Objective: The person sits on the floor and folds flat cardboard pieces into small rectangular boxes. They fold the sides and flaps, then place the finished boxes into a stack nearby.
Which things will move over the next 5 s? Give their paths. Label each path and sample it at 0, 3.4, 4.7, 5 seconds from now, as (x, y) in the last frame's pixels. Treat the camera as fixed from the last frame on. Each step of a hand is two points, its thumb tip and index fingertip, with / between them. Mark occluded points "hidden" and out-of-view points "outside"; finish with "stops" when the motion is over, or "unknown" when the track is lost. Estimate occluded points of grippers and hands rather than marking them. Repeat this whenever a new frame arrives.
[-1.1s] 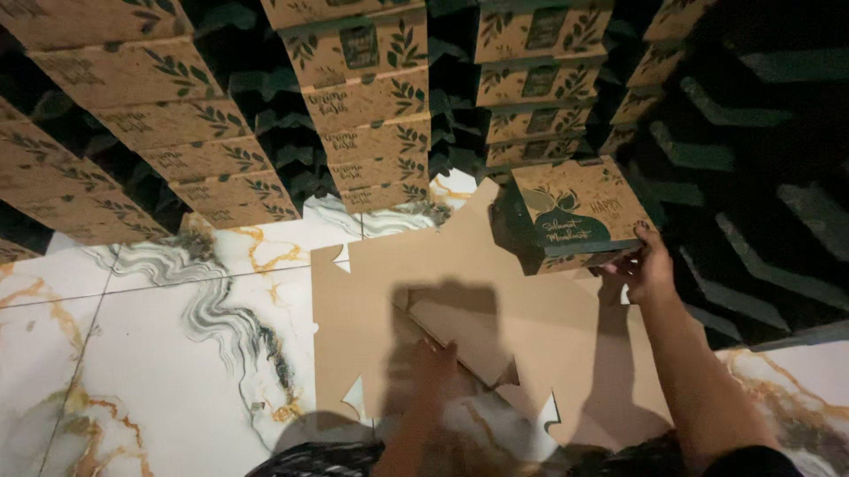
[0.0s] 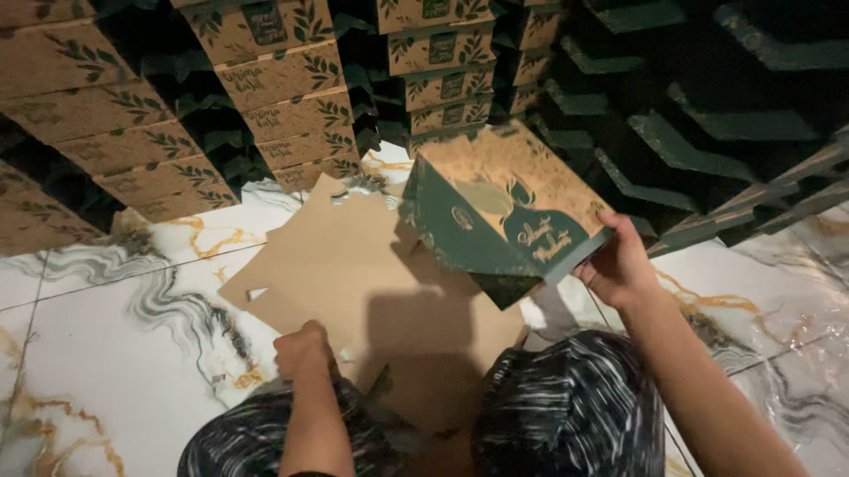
green and brown foldable cardboard box: (385, 298) (442, 286) (379, 272) (371, 249)
right hand: (608, 215)/(577, 209) (497, 57)/(497, 31) (473, 284)/(465, 232) (518, 231)/(496, 208)

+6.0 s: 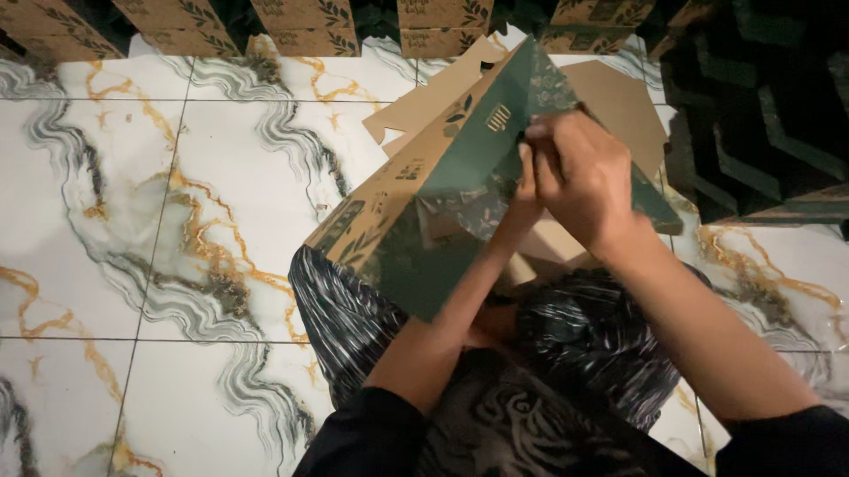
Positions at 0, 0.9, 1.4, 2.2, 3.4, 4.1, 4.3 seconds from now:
green and brown foldable cardboard box: (471, 192) (497, 174) (509, 142) (541, 108) (472, 146) (450, 212) (445, 207)
left hand: (540, 141)/(560, 127) (566, 140)/(559, 105) (590, 140)/(577, 116) (556, 93)/(572, 103) (519, 211)/(538, 189) (517, 154)/(493, 159) (493, 151)/(480, 148)
right hand: (534, 141)/(537, 125) (486, 138)/(490, 110) (539, 12)/(579, 16) (582, 89)/(584, 75) (661, 99)/(665, 71) (479, 274)/(479, 239) (514, 262)/(501, 231)

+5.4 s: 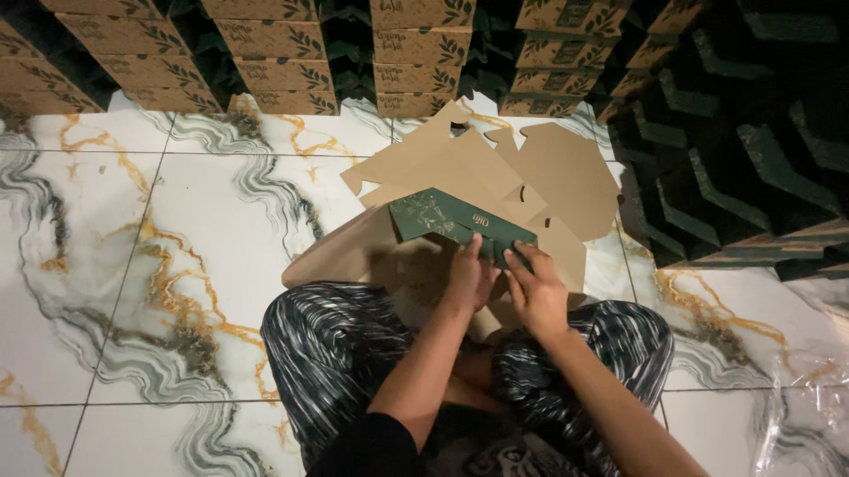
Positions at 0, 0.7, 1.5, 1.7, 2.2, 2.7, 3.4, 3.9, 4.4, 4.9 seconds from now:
green and brown foldable cardboard box: (431, 252) (428, 253) (435, 248) (431, 249) (432, 249) (426, 245) (447, 224) (463, 233) (466, 233) (461, 250)
left hand: (491, 245)/(492, 238) (498, 237)/(510, 244) (470, 243)/(482, 240) (467, 239)/(473, 239) (459, 237)/(466, 235) (440, 206)/(443, 206) (454, 152)/(435, 168) (459, 271)/(436, 232) (442, 284)/(429, 219) (442, 302)/(427, 238)
right hand: (511, 275)/(508, 254) (440, 232)/(435, 207) (472, 238)/(480, 231) (469, 243)/(472, 239) (468, 243)/(468, 236) (450, 246)/(463, 198) (504, 220)/(501, 209) (499, 234)/(525, 210) (497, 243)/(518, 208) (482, 313)/(485, 255)

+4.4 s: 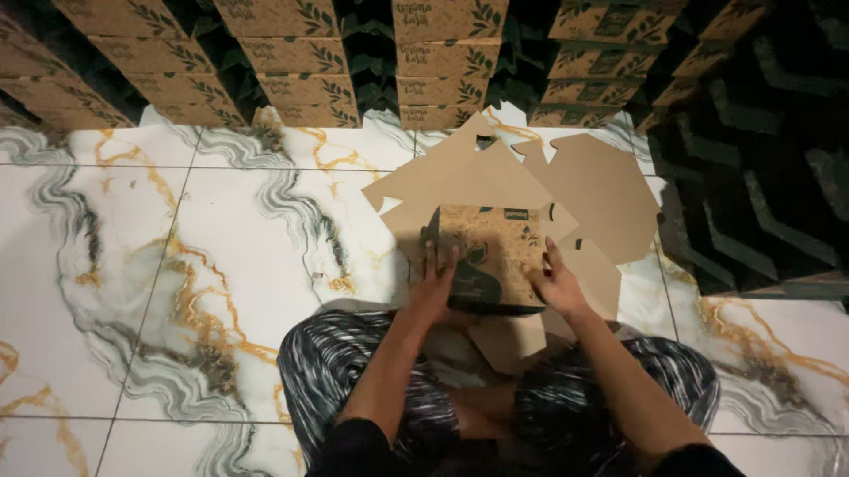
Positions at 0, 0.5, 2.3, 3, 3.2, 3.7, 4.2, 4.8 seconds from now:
green and brown foldable cardboard box: (488, 258) (483, 276) hidden hidden hidden hidden hidden hidden
green and brown foldable cardboard box: (484, 188) (484, 188) (484, 188) (484, 188) (484, 188) (484, 188) (472, 246) (477, 238)
left hand: (462, 313)/(450, 244) (462, 332)/(448, 263) outside (435, 260)/(432, 238) (444, 253)/(441, 236) (469, 287)/(447, 267) (508, 255)/(498, 256) (465, 232)/(454, 246)
right hand: (521, 269)/(543, 233) (506, 344)/(508, 282) outside (741, 38)/outside (744, 31)/outside (548, 245)/(565, 212) (521, 253)/(523, 243) (581, 250)/(567, 229)

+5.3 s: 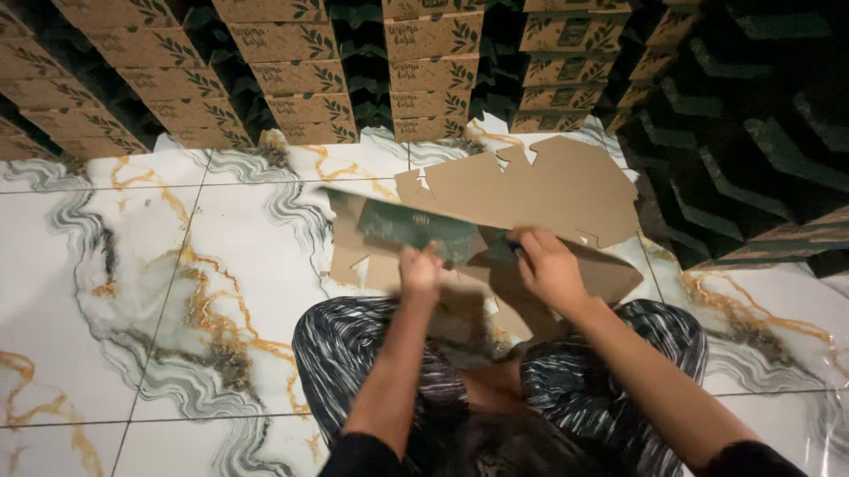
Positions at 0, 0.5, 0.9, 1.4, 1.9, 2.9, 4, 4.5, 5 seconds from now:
green and brown foldable cardboard box: (464, 258) (456, 255) (507, 222) (499, 236) (461, 254) (494, 252) (421, 185) (428, 252) (435, 254)
left hand: (437, 236)/(421, 250) (420, 221)/(410, 217) (445, 210)/(430, 216) (508, 231)/(522, 245) (529, 238)/(534, 233) (513, 247)/(513, 242) (483, 266)/(481, 261) (438, 230)/(459, 239) (482, 250)/(484, 254)
right hand: (520, 255)/(514, 231) (495, 252)/(480, 230) (551, 205)/(532, 188) (560, 247)/(541, 224) (541, 251)/(530, 224) (539, 238)/(537, 222) (600, 180)/(603, 156) (473, 286)/(477, 242) (511, 299)/(518, 270)

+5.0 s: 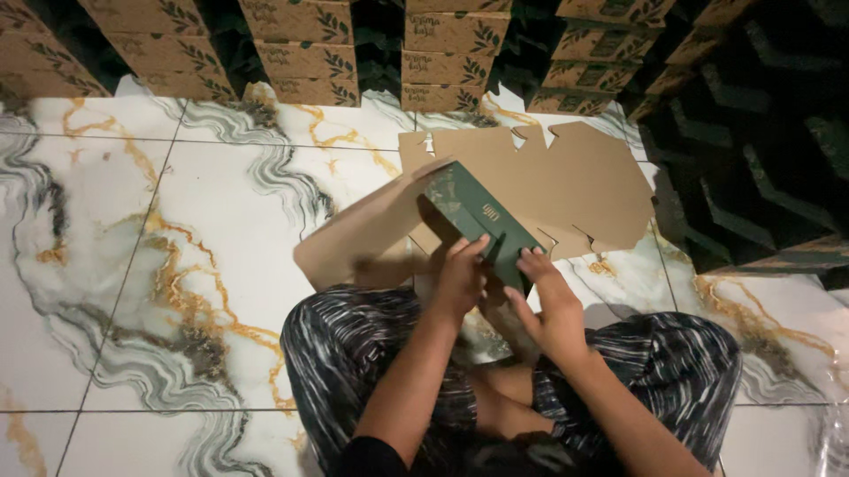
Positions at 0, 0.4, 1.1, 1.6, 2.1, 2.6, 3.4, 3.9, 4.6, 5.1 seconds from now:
green and brown foldable cardboard box: (438, 238) (441, 238) (442, 250) (429, 254) (454, 211) (464, 249) (480, 228) (472, 229) (455, 264) (479, 262)
left hand: (482, 237)/(484, 241) (489, 241)/(494, 241) (498, 255)/(498, 258) (507, 254)/(523, 254) (513, 240)/(509, 215) (517, 241)/(519, 227) (522, 262)/(512, 265) (533, 223)/(535, 200) (453, 286)/(440, 258) (457, 268)/(421, 224)
right hand: (514, 291)/(524, 262) (525, 286)/(521, 270) (519, 270)/(517, 252) (442, 213)/(430, 187) (529, 205)/(539, 199) (536, 226)/(544, 227) (521, 269)/(525, 265) (505, 282)/(511, 276) (564, 270)/(560, 265) (505, 272)/(512, 261)

